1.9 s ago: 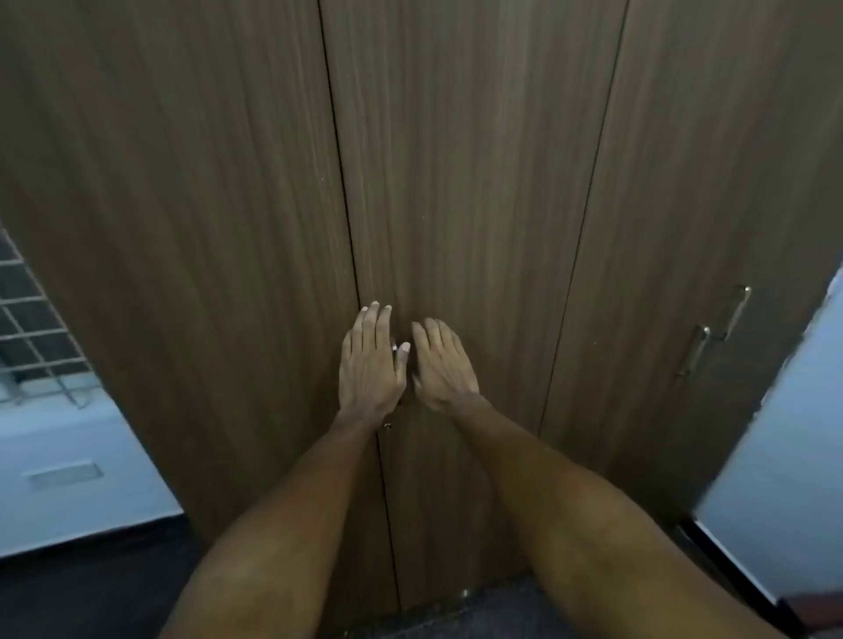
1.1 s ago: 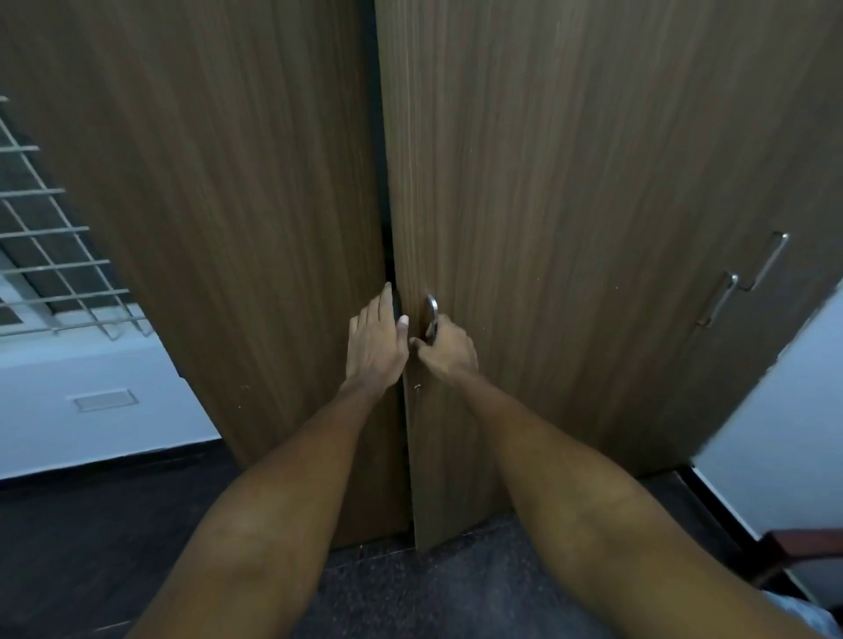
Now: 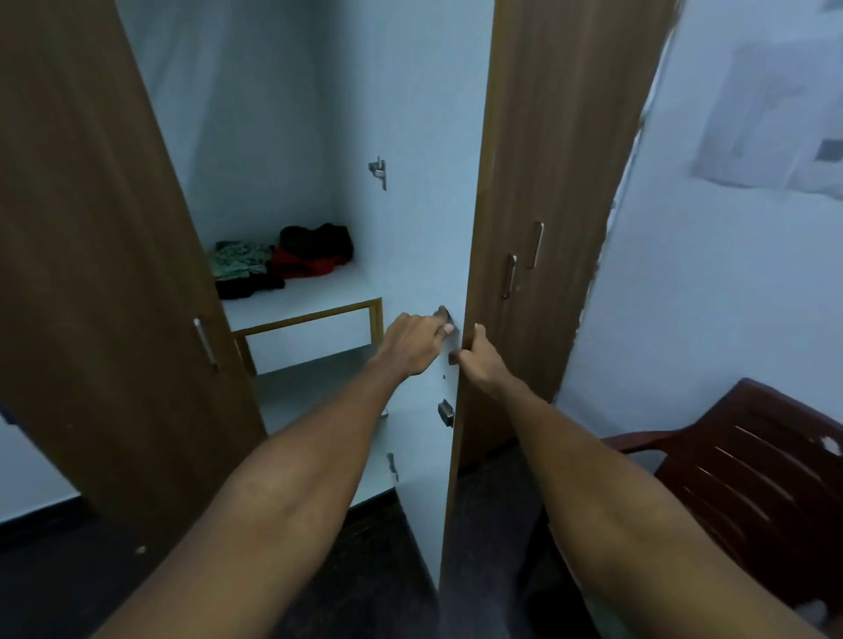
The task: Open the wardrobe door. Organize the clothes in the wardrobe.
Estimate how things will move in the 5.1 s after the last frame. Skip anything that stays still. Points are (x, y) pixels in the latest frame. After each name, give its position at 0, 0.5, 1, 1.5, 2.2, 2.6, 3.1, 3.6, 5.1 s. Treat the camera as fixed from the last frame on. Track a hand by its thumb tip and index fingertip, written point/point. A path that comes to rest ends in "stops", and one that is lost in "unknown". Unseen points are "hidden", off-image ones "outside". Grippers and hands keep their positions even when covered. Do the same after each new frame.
wooden wardrobe door: (421, 264) (451, 259) (428, 261) stops
wooden wardrobe door: (92, 277) (92, 277) (92, 277) (74, 256) (81, 277) (26, 316) outside outside outside
left hand: (447, 322)/(440, 320) (451, 317)/(457, 314) (300, 299)/(302, 313) (191, 317)/(192, 313) (183, 362)/(156, 352) (118, 388)/(63, 398) outside outside (240, 254)/(232, 245)
right hand: (449, 357)/(461, 333) (468, 372)/(480, 353) (321, 356)/(326, 348) (221, 350)/(233, 336) (206, 389)/(214, 361) (128, 456)/(141, 424) outside outside (275, 273)/(277, 241)

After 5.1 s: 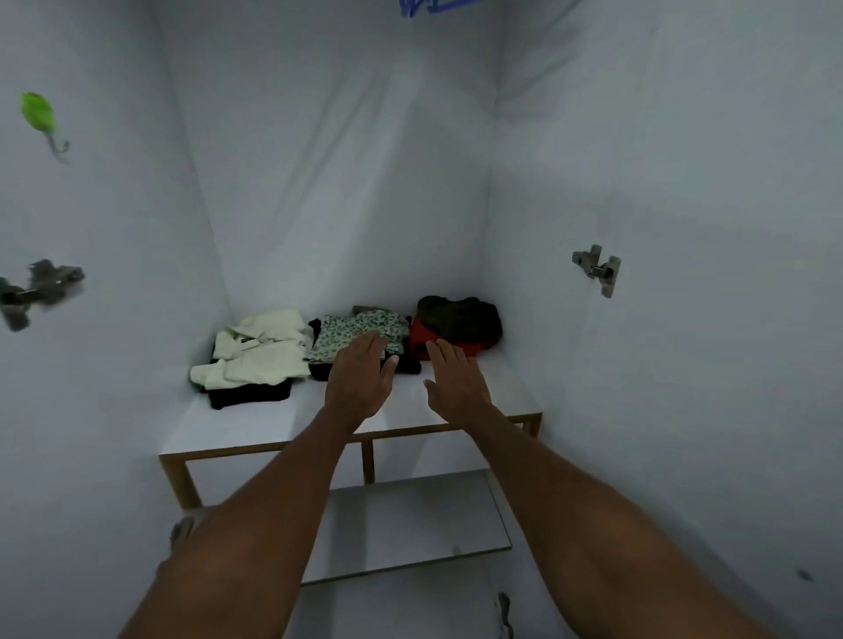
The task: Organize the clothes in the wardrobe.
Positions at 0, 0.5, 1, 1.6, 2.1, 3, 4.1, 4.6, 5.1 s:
red shirt: (441, 344) (441, 344) (441, 344) (441, 344) (441, 344) (441, 325) (388, 279) (427, 254) (453, 326)
left hand: (393, 359)/(383, 343) (408, 316)/(402, 326) (432, 341)/(423, 348) (426, 316)/(428, 334) (413, 313)/(412, 323) (450, 317)/(436, 324) (382, 270)/(372, 265) (424, 241)/(418, 243) (445, 319)/(437, 328)
right hand: (426, 383)/(434, 342) (428, 330)/(440, 306) (431, 318)/(452, 302) (426, 324)/(454, 308) (480, 305)/(473, 310) (472, 304)/(474, 317) (432, 304)/(436, 317) (444, 243)/(449, 255) (446, 326)/(450, 317)

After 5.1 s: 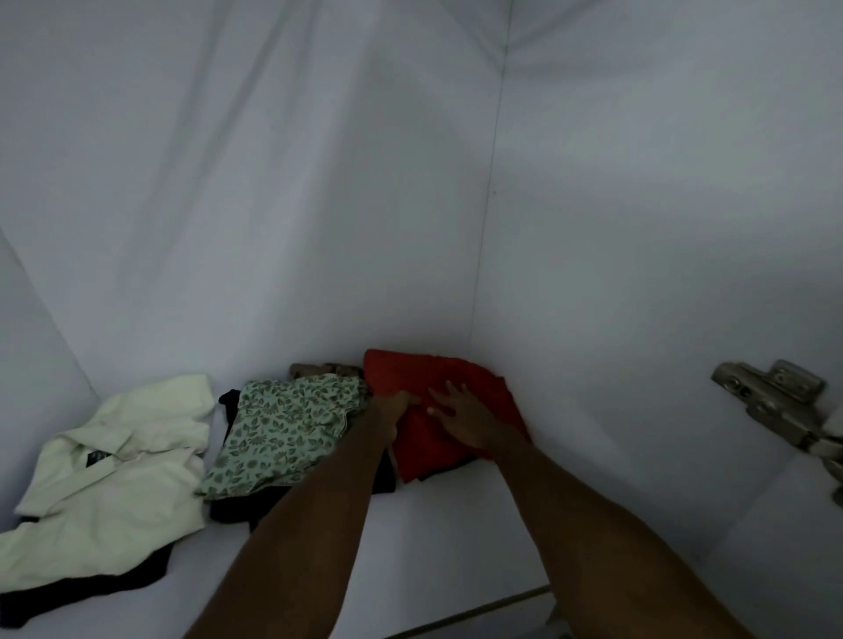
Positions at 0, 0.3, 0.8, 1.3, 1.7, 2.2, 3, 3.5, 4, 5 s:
green leaf-print garment: (287, 428) (287, 428) (287, 428) (220, 438) (249, 451) (264, 431) (255, 430) (269, 465) (270, 458) (306, 462)
brown garment: (325, 370) (325, 370) (325, 370) (325, 370) (315, 413) (315, 419) (278, 428) (327, 419) (320, 413) (336, 423)
navy drawstring shorts: (257, 503) (257, 503) (257, 503) (257, 503) (257, 503) (257, 503) (257, 503) (257, 503) (231, 461) (253, 478)
left hand: (429, 399)/(415, 404) (393, 392)/(384, 400) (259, 435)/(264, 444) (262, 439)/(233, 441) (340, 409)/(349, 409) (299, 388)/(297, 404) (272, 410)/(278, 405) (340, 421)/(349, 418) (268, 434)/(250, 444) (301, 432)/(283, 437)
right hand: (430, 410)/(434, 388) (429, 419)/(439, 386) (300, 422)/(309, 390) (286, 447)/(301, 409) (327, 375)/(317, 397) (342, 380)/(336, 396) (332, 390)/(336, 399) (328, 386)/(333, 401) (311, 410)/(335, 403) (344, 408)/(350, 407)

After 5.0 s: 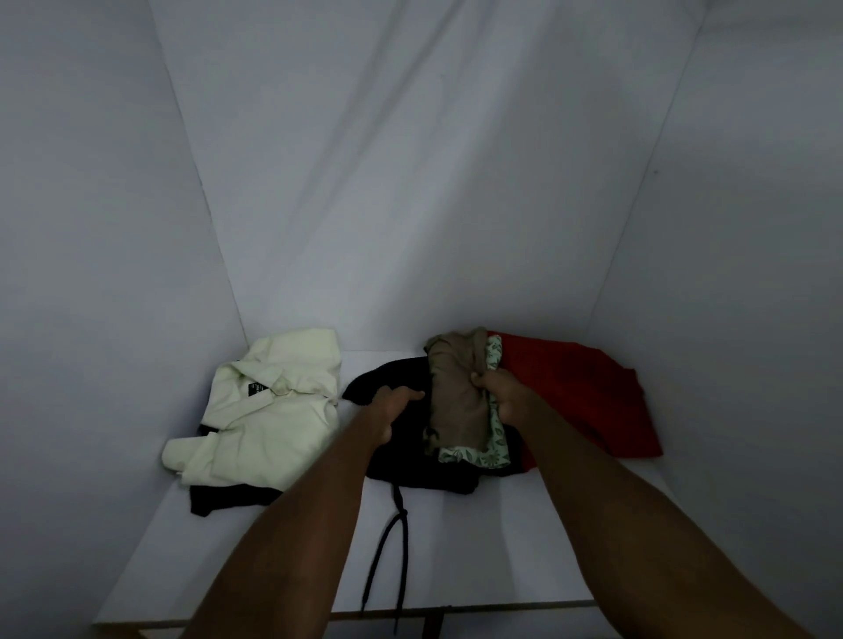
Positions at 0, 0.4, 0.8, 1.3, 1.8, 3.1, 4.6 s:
green leaf-print garment: (490, 422) (513, 384) (460, 386) (368, 439) stops
brown garment: (457, 391) (460, 369) (473, 440) (478, 453) stops
navy drawstring shorts: (408, 428) (355, 381) (328, 340) (378, 307) (413, 396) (419, 384) (419, 384)
cream collared shirt: (263, 412) (263, 412) (263, 412) (263, 412) (263, 412) (297, 416) (334, 438)
black folded garment: (230, 498) (230, 498) (230, 498) (230, 498) (230, 498) (230, 498) (255, 412)
left hand: (429, 393)/(405, 396) (361, 332)/(343, 314) (328, 296)/(314, 280) (381, 266)/(376, 252) (368, 371)/(361, 371) (320, 378)/(316, 389) (325, 402)/(324, 383)
right hand: (467, 378)/(469, 378) (521, 335)/(511, 336) (430, 306)/(434, 324) (421, 294)/(404, 326) (431, 369)/(445, 340) (305, 351)/(308, 371) (333, 393)/(334, 395)

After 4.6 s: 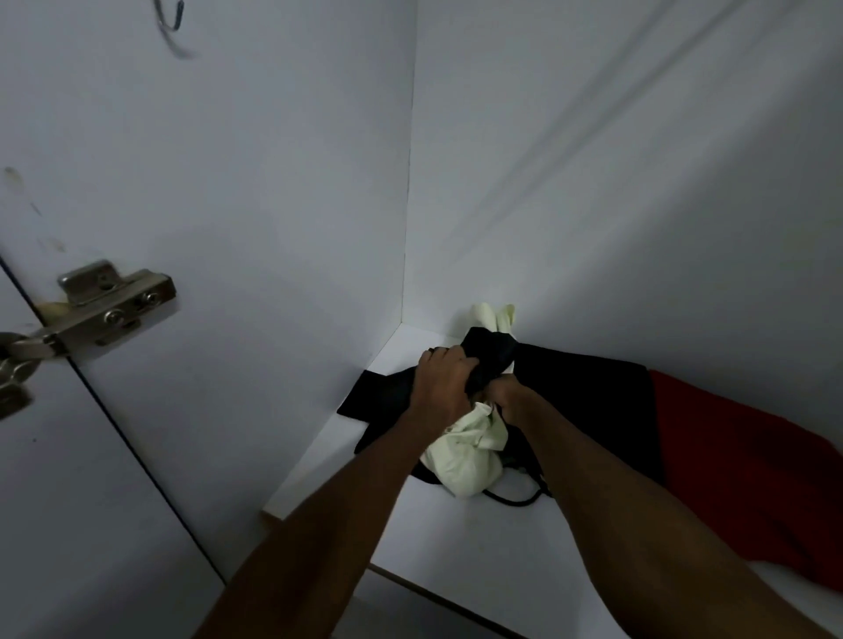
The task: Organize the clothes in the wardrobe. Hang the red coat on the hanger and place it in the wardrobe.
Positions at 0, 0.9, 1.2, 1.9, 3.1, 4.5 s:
cream collared shirt: (468, 435) (460, 418) (459, 418) (407, 406) (388, 452) (388, 452)
black folded garment: (415, 389) (402, 384) (412, 394) (404, 245) (431, 382) (432, 389)
left hand: (468, 398)/(471, 378) (429, 402)/(376, 377) (423, 390)/(390, 392) (415, 250)/(391, 211) (417, 373)/(382, 355) (598, 497)/(602, 500)
right hand: (474, 390)/(471, 391) (473, 397)/(476, 380) (467, 397)/(476, 382) (419, 348)/(425, 381) (449, 385)/(475, 351) (678, 545)/(711, 507)

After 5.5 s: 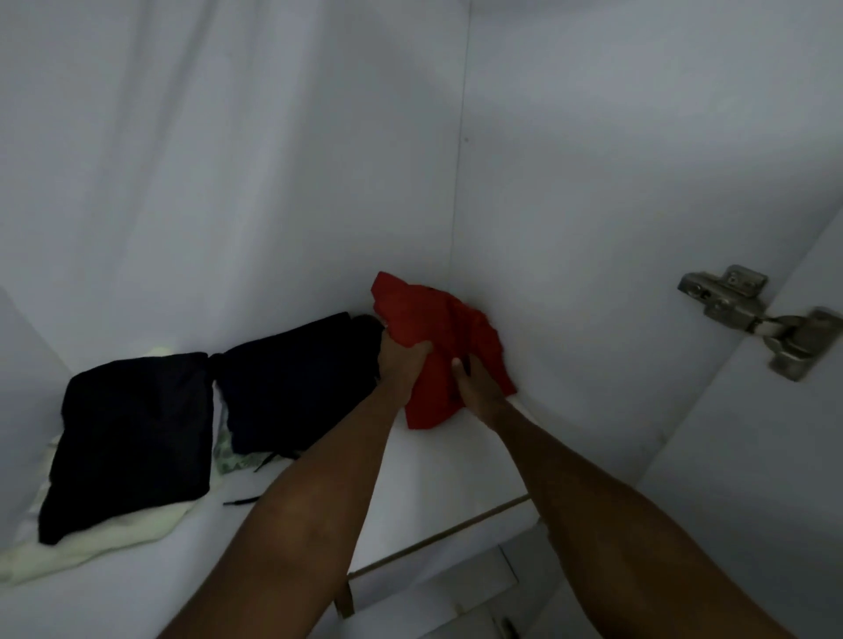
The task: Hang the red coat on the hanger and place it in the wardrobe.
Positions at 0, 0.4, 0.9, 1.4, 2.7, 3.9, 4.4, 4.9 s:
red shirt: (441, 345) (443, 357) (351, 512) (273, 535) (168, 573) (237, 569) (291, 510) (265, 538)
left hand: (433, 343)/(415, 324) (416, 356)/(418, 348) (291, 521)/(271, 518) (247, 469)/(251, 445) (374, 523)/(359, 480) (81, 503)/(90, 489) (284, 407)/(281, 374) (312, 441)/(314, 379)
right hand: (454, 357)/(462, 352) (512, 352)/(487, 354) (402, 499)/(410, 471) (248, 479)/(264, 442) (447, 437)/(450, 420) (373, 454)/(367, 460) (385, 412)/(393, 404) (357, 467)/(333, 465)

